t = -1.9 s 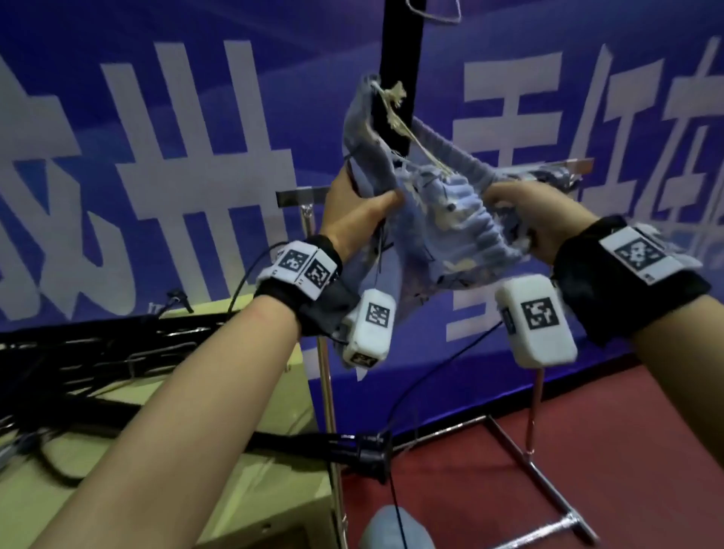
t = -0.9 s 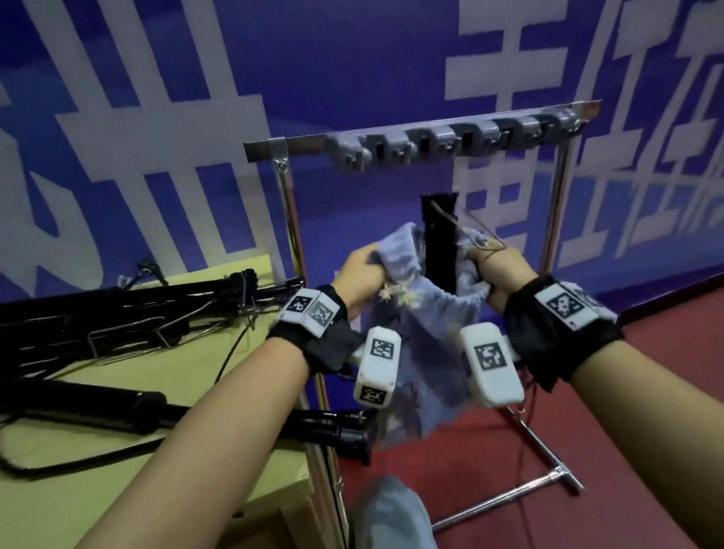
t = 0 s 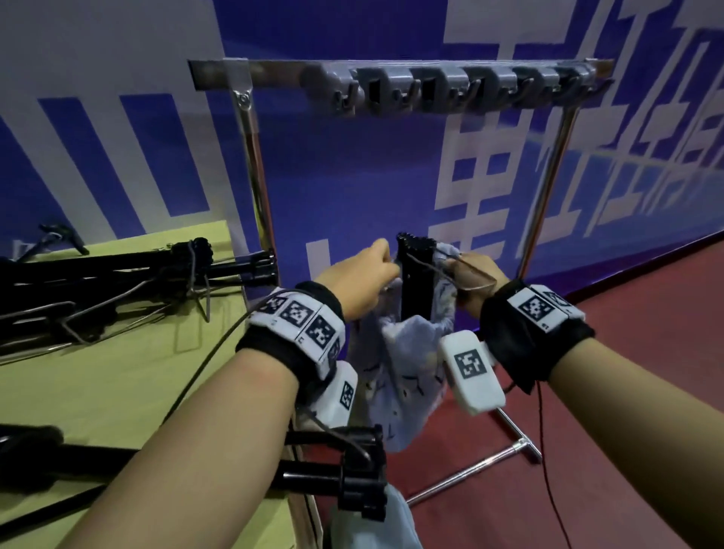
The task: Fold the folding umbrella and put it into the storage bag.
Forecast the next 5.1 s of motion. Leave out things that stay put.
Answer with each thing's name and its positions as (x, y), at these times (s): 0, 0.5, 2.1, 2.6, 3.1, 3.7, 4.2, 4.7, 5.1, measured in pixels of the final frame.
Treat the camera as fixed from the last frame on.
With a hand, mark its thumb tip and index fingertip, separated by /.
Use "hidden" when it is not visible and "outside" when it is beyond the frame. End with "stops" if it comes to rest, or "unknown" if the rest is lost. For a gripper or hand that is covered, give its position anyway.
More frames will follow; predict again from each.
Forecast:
blue floral drawstring bag: (405, 357) (420, 347) (426, 324) (438, 330) (432, 335) (422, 339) (419, 316) (393, 308) (406, 329)
black folded hand pump with wire foot: (416, 289) (451, 284) (434, 245) (428, 250) (427, 251) (450, 240) (414, 233) (379, 250) (400, 276)
left hand: (375, 280)/(376, 284) (364, 271)/(390, 281) (393, 274)/(416, 274) (447, 295)/(423, 284) (427, 297)/(411, 305) (393, 251)/(418, 263) (350, 275)/(351, 278) (329, 261)/(319, 236) (316, 249)/(314, 250)
right hand: (437, 262)/(424, 258) (479, 262)/(491, 254) (481, 209)/(472, 223) unknown

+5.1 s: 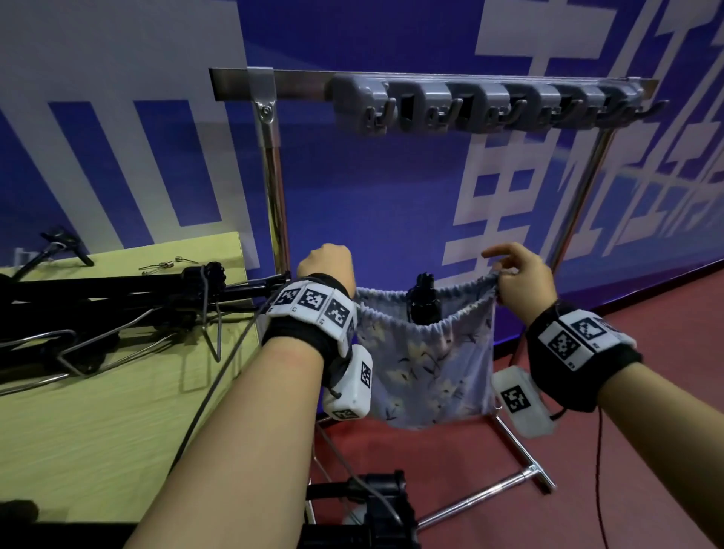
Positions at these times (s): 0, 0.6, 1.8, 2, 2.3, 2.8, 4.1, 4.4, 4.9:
blue floral drawstring bag: (428, 362) (436, 345) (453, 361) (460, 354) (457, 358) (455, 382) (393, 382) (389, 368) (423, 323)
black folded hand pump with wire foot: (423, 304) (485, 320) (474, 290) (482, 279) (470, 296) (474, 316) (455, 324) (418, 308) (421, 289)
left hand: (334, 271)/(331, 271) (372, 253)/(385, 241) (406, 222)/(425, 262) (416, 218)/(444, 261) (416, 230)/(423, 239) (442, 231)/(465, 251) (450, 277)/(469, 263) (426, 258)/(444, 259) (428, 235)/(434, 235)
right hand: (510, 273)/(482, 258) (513, 290)/(513, 297) (507, 224)/(484, 245) (514, 221)/(494, 235) (500, 249)/(481, 256) (477, 284)/(459, 287) (459, 273)/(451, 266) (449, 253)/(422, 234) (423, 252)/(419, 264)

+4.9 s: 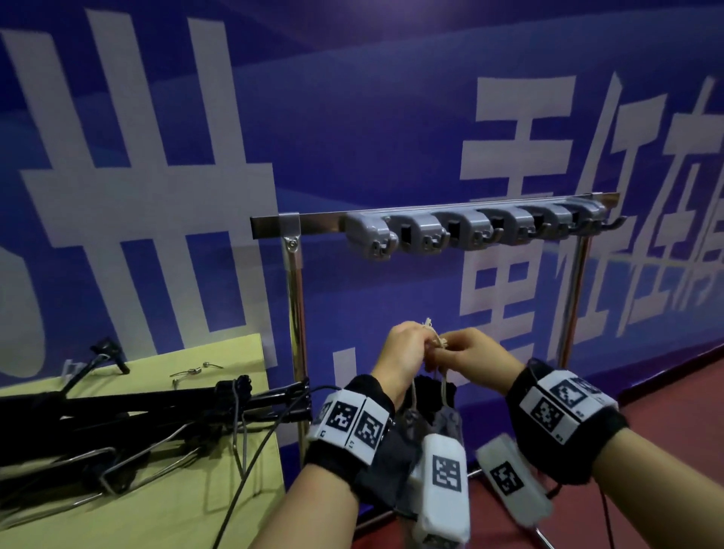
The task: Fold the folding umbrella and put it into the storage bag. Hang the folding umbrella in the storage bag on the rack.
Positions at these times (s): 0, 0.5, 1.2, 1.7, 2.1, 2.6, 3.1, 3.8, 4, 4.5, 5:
blue floral drawstring bag: (436, 428) (492, 440) (672, 371) (594, 369) (623, 362) (594, 358) (605, 369) (632, 447) (632, 447) hidden hidden
black folded hand pump with wire foot: (430, 396) (498, 343) (648, 258) (618, 289) (625, 265) (596, 276) (626, 270) (653, 319) (653, 319) hidden hidden
black T-handle pump with hose: (107, 405) (107, 405) (107, 405) (107, 405) (107, 405) (107, 405) (107, 405) (107, 405) (107, 405) (107, 405) outside
left hand: (432, 342)/(437, 343) (478, 302)/(483, 303) (628, 224)/(655, 212) (599, 262)/(603, 252) (599, 274)/(624, 265) (564, 279)/(584, 274) (535, 250)/(559, 243) (311, 263)/(336, 257) (209, 327)/(234, 319) (6, 429)/(31, 425) outside/(0, 447)
right hand: (430, 356)/(427, 368) (504, 302)/(501, 310) (632, 215)/(635, 221) (628, 259)/(613, 252) (617, 207)/(619, 209) (601, 212)/(607, 224) (570, 219)/(564, 227) (380, 336)/(381, 346) (305, 437)/(310, 444) outside (150, 426)/(174, 399)

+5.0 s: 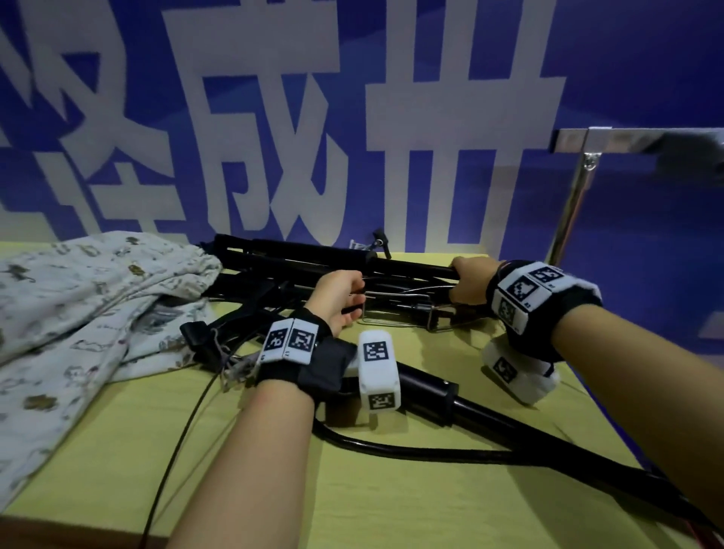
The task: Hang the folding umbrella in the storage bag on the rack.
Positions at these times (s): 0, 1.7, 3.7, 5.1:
black T-handle pump with hose: (334, 258) (275, 170) (302, 166) (349, 158)
left hand: (359, 278)/(366, 274) (266, 141)/(265, 139) (290, 147)/(288, 143) (265, 137)/(236, 150)
right hand: (446, 292)/(455, 280) (535, 95)/(529, 82) (504, 100)/(515, 97) (515, 80)/(521, 77)

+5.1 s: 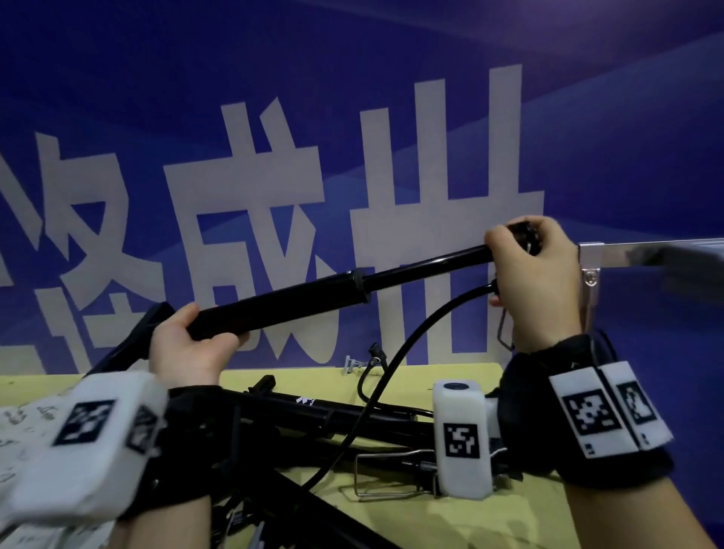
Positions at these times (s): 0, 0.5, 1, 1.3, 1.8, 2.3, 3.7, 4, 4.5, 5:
black T-handle pump with hose: (334, 292) (344, 286) (350, 284) (353, 288) (349, 286) (384, 262) (405, 255) (387, 269) (386, 262) (378, 270)
right hand: (493, 225)/(499, 222) (510, 214)/(523, 211) (491, 212)/(498, 211) (465, 216)/(475, 212) (416, 223)/(435, 230) (465, 217)/(484, 231) (486, 213)/(497, 224) (468, 223)/(477, 230) (481, 214)/(490, 224) (478, 244)/(478, 260)

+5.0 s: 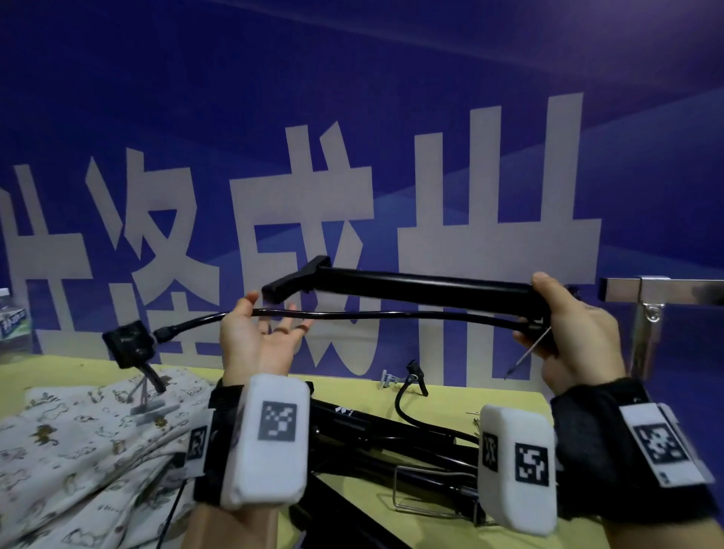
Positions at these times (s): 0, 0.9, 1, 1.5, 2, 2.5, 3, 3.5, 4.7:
black T-handle pump with hose: (430, 291) (395, 314) (396, 308) (453, 340) (498, 335) (486, 337) (475, 342) (478, 340) (444, 404)
left hand: (259, 295)/(264, 290) (271, 314)/(273, 302) (267, 308)/(271, 302) (376, 297)/(389, 293) (401, 306)/(400, 313) (380, 291)/(393, 294) (378, 288)/(403, 290) (375, 292)/(394, 289) (336, 300)/(337, 260)
right hand: (533, 272)/(533, 288) (509, 311)/(528, 289) (498, 315)/(520, 273) (445, 351)/(434, 318) (495, 340)/(476, 305) (479, 339)/(453, 304) (467, 345)/(449, 315) (470, 349)/(452, 320) (446, 441)/(424, 408)

